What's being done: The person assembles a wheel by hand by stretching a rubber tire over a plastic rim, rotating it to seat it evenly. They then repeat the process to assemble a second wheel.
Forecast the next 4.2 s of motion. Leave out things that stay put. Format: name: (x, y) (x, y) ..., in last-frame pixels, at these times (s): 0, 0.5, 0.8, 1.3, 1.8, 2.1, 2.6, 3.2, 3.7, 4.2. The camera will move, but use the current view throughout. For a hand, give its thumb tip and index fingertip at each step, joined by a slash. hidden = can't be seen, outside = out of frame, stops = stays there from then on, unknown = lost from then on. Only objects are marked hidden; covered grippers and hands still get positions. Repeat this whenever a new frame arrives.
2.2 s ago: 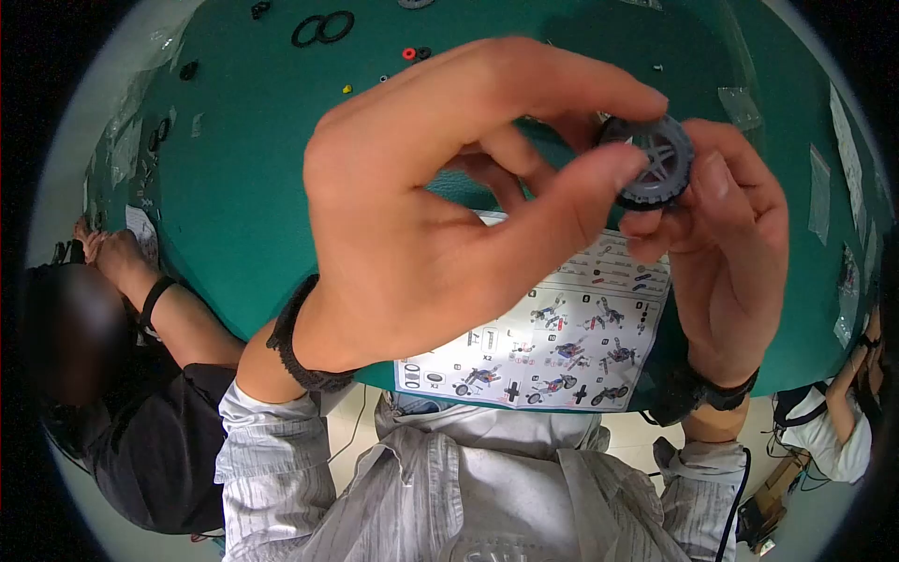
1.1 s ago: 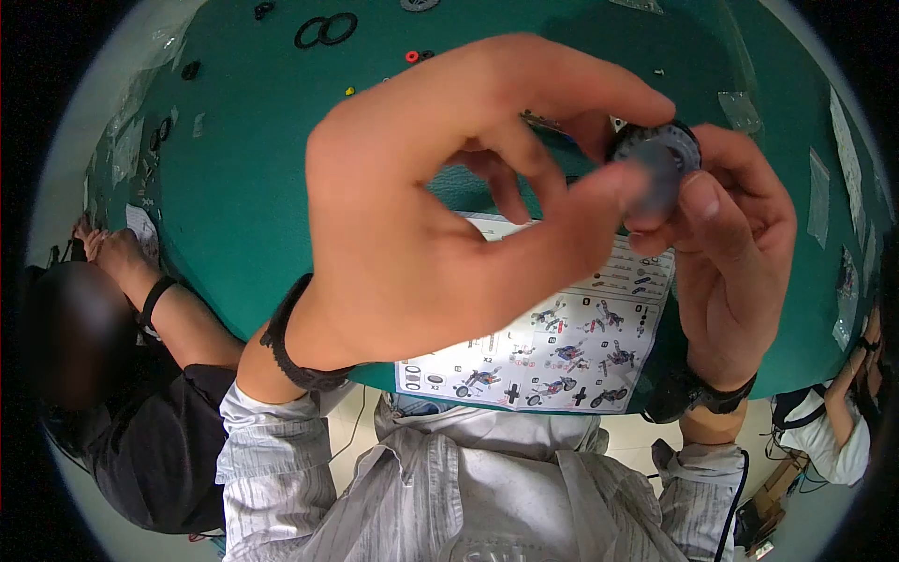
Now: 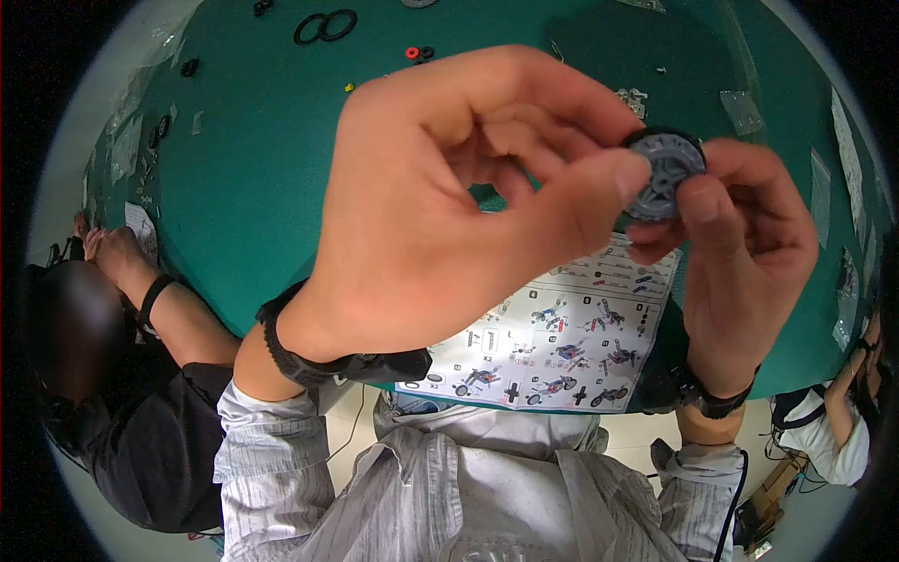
gray plastic wheel rim: (663, 176) (662, 171) (653, 168) (647, 164) (637, 152) (634, 173) (652, 147) (656, 152) (653, 150) (642, 146)
black rubber tire: (663, 169) (662, 164) (652, 161) (648, 159) (635, 145) (630, 165) (649, 139) (656, 146) (651, 144) (642, 140)
left hand: (601, 177)/(602, 122) (608, 164)/(605, 112) (600, 164)/(599, 109) (600, 164)/(593, 121) (602, 179)/(589, 129) (599, 190)/(571, 153) (608, 188)/(608, 113) (587, 155)/(591, 100) (592, 156)/(596, 88) (589, 147)/(591, 89)
right hand: (705, 192)/(689, 147) (698, 182)/(684, 147) (687, 172)/(675, 147) (679, 173)/(669, 140) (670, 157)/(660, 128) (667, 176)/(656, 156) (681, 157)/(668, 115) (682, 181)/(674, 140) (682, 172)/(668, 130) (690, 160)/(660, 129)

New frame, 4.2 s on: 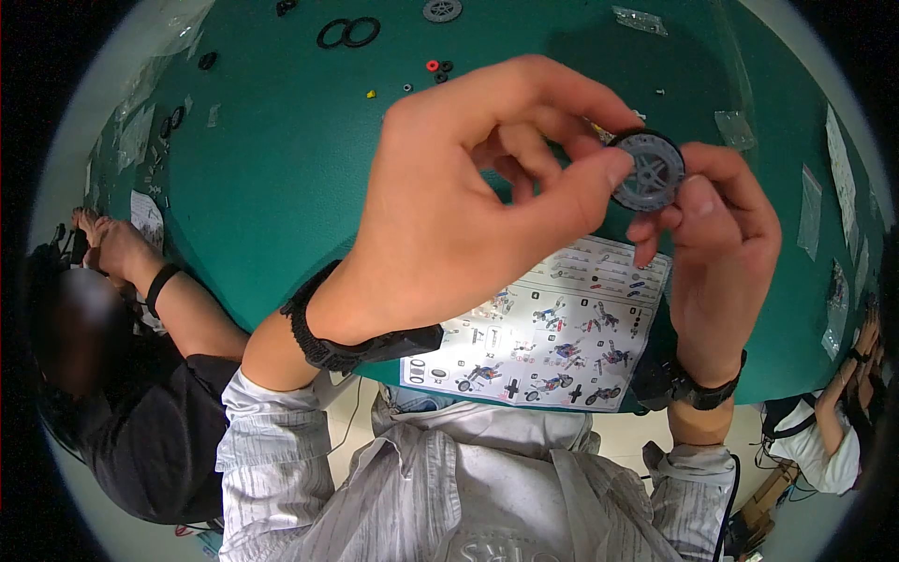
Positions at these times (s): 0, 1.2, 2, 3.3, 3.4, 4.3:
gray plastic wheel rim: (646, 173) (626, 151) (630, 160) (607, 124) (606, 126) (617, 162)
black rubber tire: (646, 167) (626, 151) (630, 156) (603, 118) (605, 120) (613, 156)
black rubber tire: hidden (564, 190) hidden (574, 218) (581, 229) (743, 208)
left hand: (601, 173)/(605, 120) (588, 186)/(619, 111) (589, 174)/(590, 133) (583, 131)/(572, 88) (584, 131)/(570, 90) (578, 170)/(576, 124)
right hand: (687, 186)/(662, 156) (681, 162)/(649, 156) (656, 176)/(645, 154) (605, 215)/(611, 199) (603, 217)/(611, 204) (740, 189)/(710, 142)

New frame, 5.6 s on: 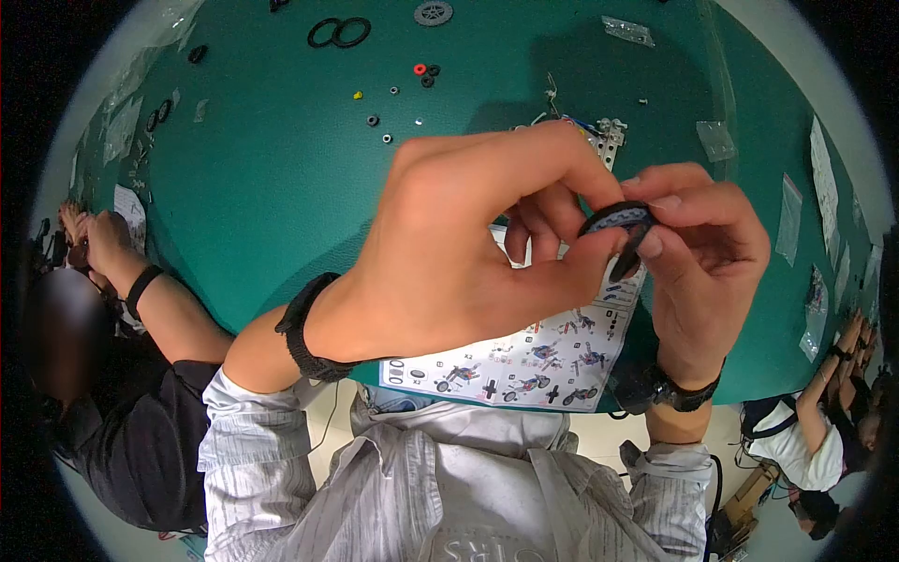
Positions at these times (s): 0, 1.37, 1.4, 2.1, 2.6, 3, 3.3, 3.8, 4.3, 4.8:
gray plastic wheel rim: (617, 222) (641, 225) (641, 225) (615, 215) (595, 208) (599, 206) (602, 204) (607, 202) (607, 204) (619, 198)
black rubber tire: (615, 216) (640, 215) (641, 215) (611, 210) (590, 206) (595, 204) (599, 203) (605, 201) (607, 204) (619, 198)
black rubber tire: (632, 249) (645, 233) (645, 233) (620, 230) (601, 209) (596, 217) (610, 220) (612, 200) (611, 203) (636, 197)
left hand: (578, 236)/(592, 207) (600, 238)/(626, 170) (601, 238)/(626, 171) (578, 244)/(633, 192) (556, 231)/(608, 162) (550, 234)/(610, 182) (564, 240)/(617, 186) (573, 238)/(617, 155) (572, 250)/(615, 142) (589, 237)/(623, 133)
right hand: (642, 240)/(665, 207) (665, 243)/(678, 202) (664, 245)/(678, 205) (630, 239)/(637, 187) (643, 244)/(612, 200) (591, 227)/(604, 200) (604, 223)/(613, 200) (650, 210)/(621, 197) (664, 220)/(608, 193) (624, 252)/(649, 211)

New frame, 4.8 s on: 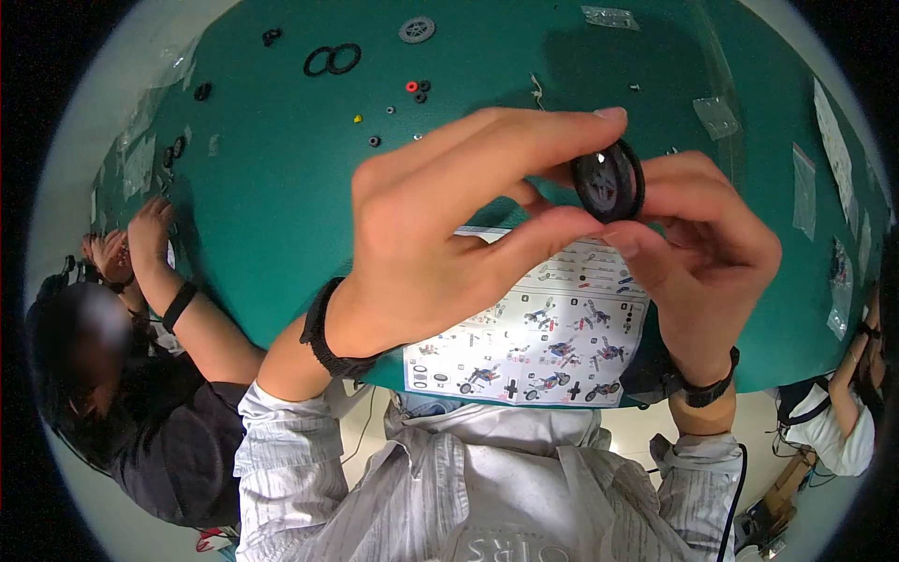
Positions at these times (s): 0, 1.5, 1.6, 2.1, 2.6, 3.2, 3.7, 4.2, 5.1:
gray plastic wheel rim: (604, 183) (625, 239) (626, 242) (623, 247) (621, 233) (623, 230) (606, 201) (617, 186) (619, 175)
black rubber tire: (604, 183) (619, 239) (620, 242) (615, 249) (618, 233) (620, 230) (605, 201) (615, 173) (620, 168)
black rubber tire: (621, 180) (648, 231) (647, 234) (641, 241) (644, 225) (639, 229) (619, 195) (618, 187) (669, 205)
left hand: (580, 226)/(596, 117) (565, 265)/(596, 149) (593, 264)/(609, 163) (586, 312)/(604, 160) (574, 257)/(597, 145) (575, 252)/(591, 161) (560, 228)/(584, 149) (580, 197)/(581, 138) (567, 183)/(581, 141)
right hand: (618, 237)/(636, 192) (623, 308)/(656, 257) (616, 310)/(663, 247) (625, 326)/(660, 263) (664, 290)/(666, 237) (657, 294)/(661, 246) (628, 233)/(639, 199) (651, 185)/(632, 163) (671, 177)/(632, 153)

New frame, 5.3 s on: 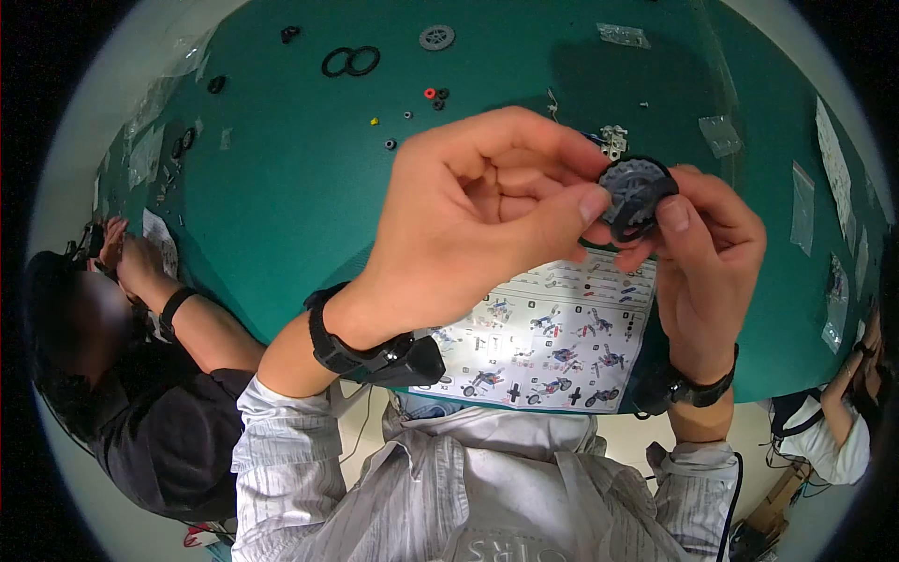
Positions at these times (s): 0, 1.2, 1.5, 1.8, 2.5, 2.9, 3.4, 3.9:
gray plastic wheel rim: (635, 192) (634, 218) (631, 225) (603, 199) (586, 183) (604, 209) (603, 197) (606, 199)
black rubber tire: (638, 187) (636, 208) (635, 214) (604, 187) (592, 175) (610, 202) (608, 193) (611, 193)
black rubber tire: (645, 211) (654, 229) (664, 237) (625, 193) hidden hidden hidden hidden
left hand: (584, 199)/(593, 160) (591, 222)/(591, 153) (583, 217)/(590, 158) (555, 185)/(568, 147) (545, 176)/(551, 143) (579, 216)/(595, 168) (586, 228)/(594, 149) (592, 254)/(578, 158)
right hand: (678, 194)/(647, 167) (691, 222)/(663, 197) (689, 212)/(647, 191) (657, 175)/(615, 168) (604, 209)/(604, 174) (627, 232)/(621, 214) (630, 223)/(620, 205) (646, 205)/(618, 189)

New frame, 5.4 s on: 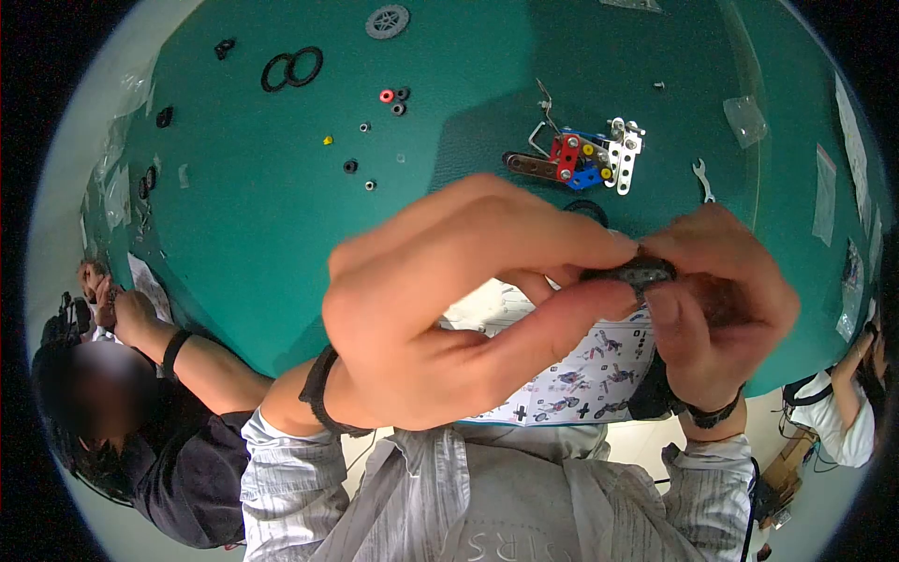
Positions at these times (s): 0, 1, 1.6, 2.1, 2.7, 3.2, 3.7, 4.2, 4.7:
gray plastic wheel rim: (635, 278) (634, 251) (637, 253) (641, 252) (620, 249) (626, 252) (627, 254) (630, 259) (632, 260)
black rubber tire: (632, 270) (636, 245) (635, 244) (641, 243) (624, 240) (630, 242) (630, 245) (633, 251) (635, 253)
left hand: (577, 298)/(589, 242) (562, 260)/(572, 226) (569, 268)/(569, 237) (566, 273)/(583, 228) (582, 282)/(583, 208) (601, 300)/(590, 210) (602, 300)/(595, 216) (601, 309)/(596, 227) (566, 266)/(570, 220)
right hand: (649, 299)/(657, 250) (684, 262)/(652, 229) (695, 256)/(655, 232) (691, 248)/(652, 228) (684, 242)/(652, 239) (692, 236)/(661, 244) (667, 251)/(653, 241) (659, 260)/(659, 248) (662, 254)/(655, 252)

